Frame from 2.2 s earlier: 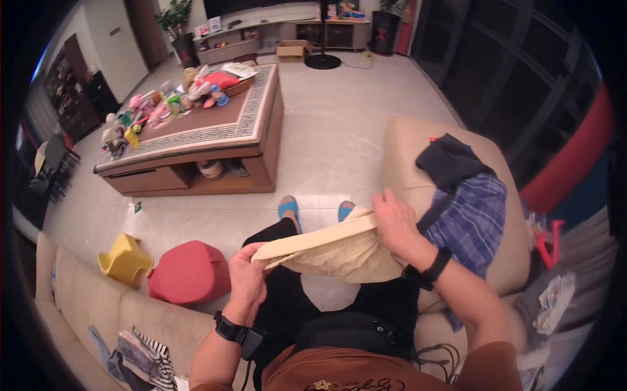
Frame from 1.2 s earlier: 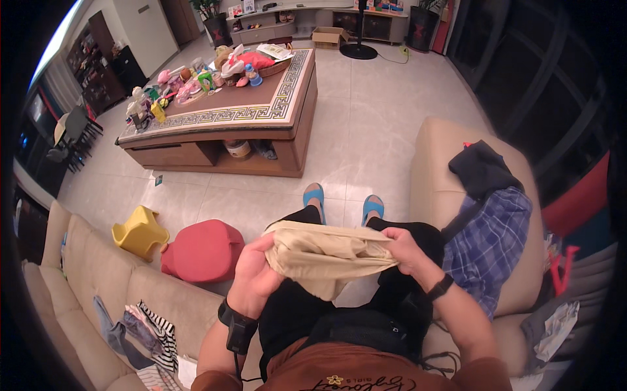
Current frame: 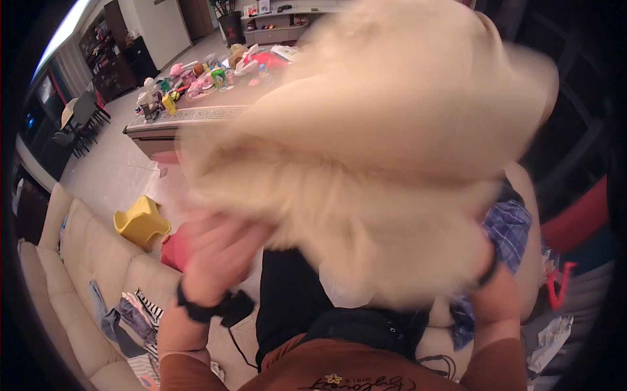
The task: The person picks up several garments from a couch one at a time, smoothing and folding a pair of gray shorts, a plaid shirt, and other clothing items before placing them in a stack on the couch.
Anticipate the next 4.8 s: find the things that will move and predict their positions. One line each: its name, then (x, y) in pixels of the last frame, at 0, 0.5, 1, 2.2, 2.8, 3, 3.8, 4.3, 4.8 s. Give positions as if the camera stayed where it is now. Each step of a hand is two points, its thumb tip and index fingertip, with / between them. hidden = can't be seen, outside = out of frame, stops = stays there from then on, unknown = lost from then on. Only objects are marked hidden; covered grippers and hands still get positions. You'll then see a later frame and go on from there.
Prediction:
beige shorts: (377, 147) (376, 136) (383, 106) (280, 282) (299, 279) (304, 275) (290, 271) (284, 268) (289, 275)
left hand: (264, 222)/(267, 218) (300, 204)/(303, 195) (312, 202)/(311, 189) (243, 271)/(253, 260) (311, 300)/(314, 268) (316, 301)/(322, 270) (261, 287)/(254, 265) (271, 301)/(272, 288) (265, 294)/(269, 292)
right hand: (376, 218)/(371, 196) (400, 203)/(400, 193) (405, 196)/(403, 182) (316, 248)/(312, 246) (303, 271)/(292, 262) (307, 260)/(297, 263) (350, 228)/(351, 223) (321, 276)/(321, 268) (315, 266)/(311, 267)

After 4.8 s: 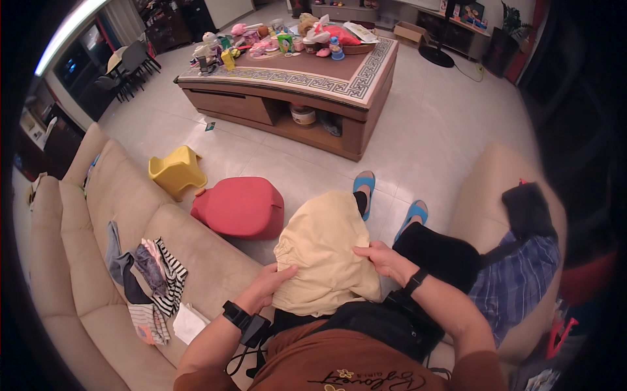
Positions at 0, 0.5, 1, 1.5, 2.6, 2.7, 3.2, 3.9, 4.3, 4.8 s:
beige shorts: (325, 254) (333, 219) (362, 239) (372, 253) (296, 256) (292, 248) (336, 250) (485, 279) hidden hidden
left hand: (296, 268)/(299, 266) (287, 223)/(287, 203) (310, 227)/(312, 223) (321, 252)/(319, 212) (258, 269)/(256, 246) (252, 264)/(249, 240) (323, 243)/(328, 236) (333, 245)/(337, 231) (354, 249)/(359, 242) (349, 255)/(353, 250)
right hand: (354, 250)/(349, 250) (389, 209)/(391, 191) (401, 232)/(398, 230) (413, 244)/(409, 234) (326, 272)/(317, 264) (313, 278)/(297, 263) (363, 226)/(345, 235) (459, 257)/(458, 238) unknown

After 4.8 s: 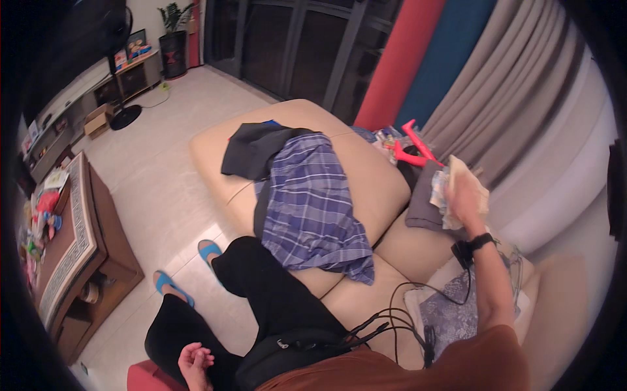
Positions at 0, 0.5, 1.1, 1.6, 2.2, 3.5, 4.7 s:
beige shorts: (468, 186) (452, 210) stops
blue plaid shorts: (312, 207) (312, 207) (368, 182) (332, 187) (225, 346) (159, 301) (193, 316)
left hand: (200, 351)/(199, 344) (196, 353)/(195, 345) (162, 356)/(159, 350) (187, 364)/(172, 319) (156, 377)/(154, 364) (138, 331)/(124, 339) (208, 375)/(191, 335)
right hand: (452, 186)/(468, 171) (279, 220)/(268, 217) (429, 112)/(424, 101) outside (242, 315)/(238, 298) (203, 226)/(201, 229) (171, 253)/(163, 252)

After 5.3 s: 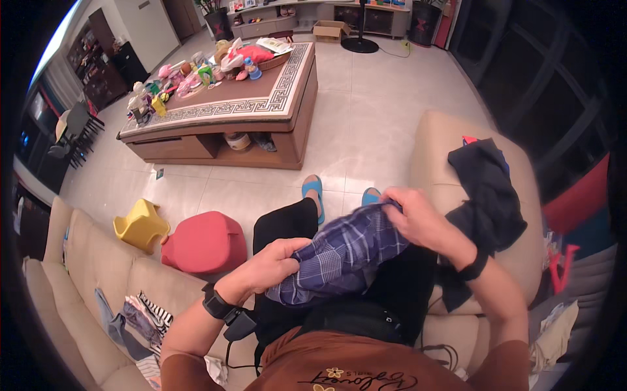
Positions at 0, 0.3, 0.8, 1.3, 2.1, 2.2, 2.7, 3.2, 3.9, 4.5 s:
blue plaid shorts: (338, 254) (320, 271) (312, 270) (332, 254) (369, 215) (359, 215) (349, 222) (321, 236) (343, 231) (343, 232)
left hand: (298, 268)/(324, 255) (299, 264)/(315, 257) (290, 257)/(313, 246) (294, 266)/(311, 258) (290, 229)/(309, 221) (290, 239)/(304, 233) (302, 238)/(285, 233) (255, 285)/(259, 280) (282, 263)/(314, 219) (287, 268)/(330, 237)
right hand: (385, 211)/(383, 209) (352, 248)/(354, 242) (358, 249)/(355, 245) (374, 195)/(364, 206) (392, 212)/(396, 208) (401, 200)/(405, 196) (403, 193)/(407, 183) (378, 287)/(378, 287) (390, 192)/(392, 186) (369, 170)/(371, 160)

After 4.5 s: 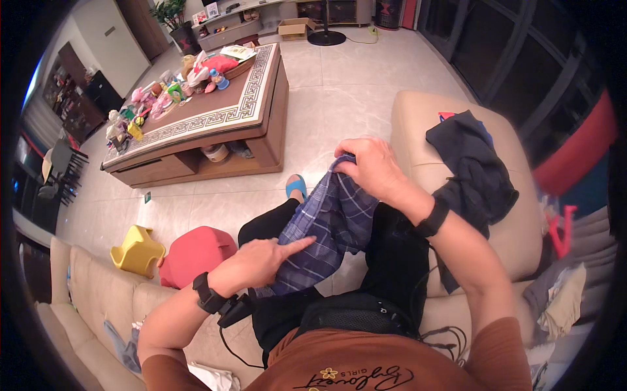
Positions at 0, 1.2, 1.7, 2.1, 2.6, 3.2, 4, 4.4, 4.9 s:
blue plaid shorts: (323, 230) (262, 268) (259, 272) (261, 270) (250, 250) (255, 258) (262, 274) (279, 267) (299, 237)
left hand: (274, 273)/(312, 236) (218, 293)/(221, 287) (224, 304)/(226, 297) (212, 290)/(216, 285) (193, 233)/(205, 226) (190, 254)/(196, 247) (250, 299)/(247, 274) (252, 290)/(266, 242) (260, 260)/(283, 228)
right hand: (341, 163)/(342, 152) (255, 194)/(252, 190) (269, 249)/(271, 240) (297, 219)/(299, 222) (314, 292)/(306, 294) (326, 282)/(322, 267) (249, 232)/(227, 234) (306, 215)/(300, 212) (326, 183)/(329, 172)

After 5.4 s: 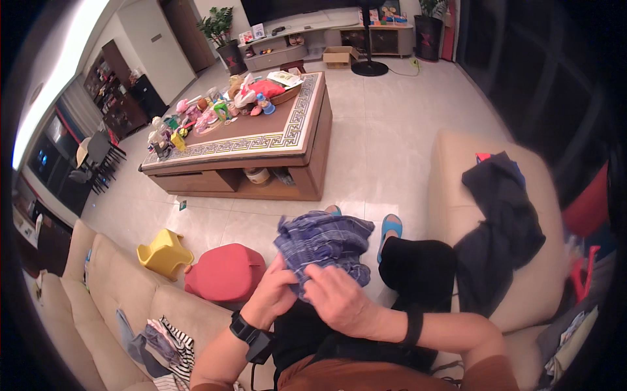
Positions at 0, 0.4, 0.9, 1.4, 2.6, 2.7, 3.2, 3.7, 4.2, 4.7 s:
blue plaid shorts: (323, 244) (281, 278) (267, 299) (288, 295) (286, 297) (286, 293) (297, 299) (203, 329) stops
left hand: (301, 273)/(306, 242) (240, 291)/(236, 271) (195, 322)/(192, 302) (207, 320)/(202, 302) (268, 301)/(244, 268) (299, 311)/(270, 269) (285, 318)/(283, 314) (192, 355)/(187, 347) (225, 334)/(212, 319) (231, 293)/(212, 267)
right hand: (312, 297)/(312, 284) (315, 313)/(309, 305) (336, 262)/(343, 258) (359, 253)/(354, 251) (316, 329)/(309, 326) (319, 305)/(318, 306) (306, 287)/(299, 278) (335, 268)/(335, 250) (513, 252)/(510, 254) (517, 186)/(515, 174)

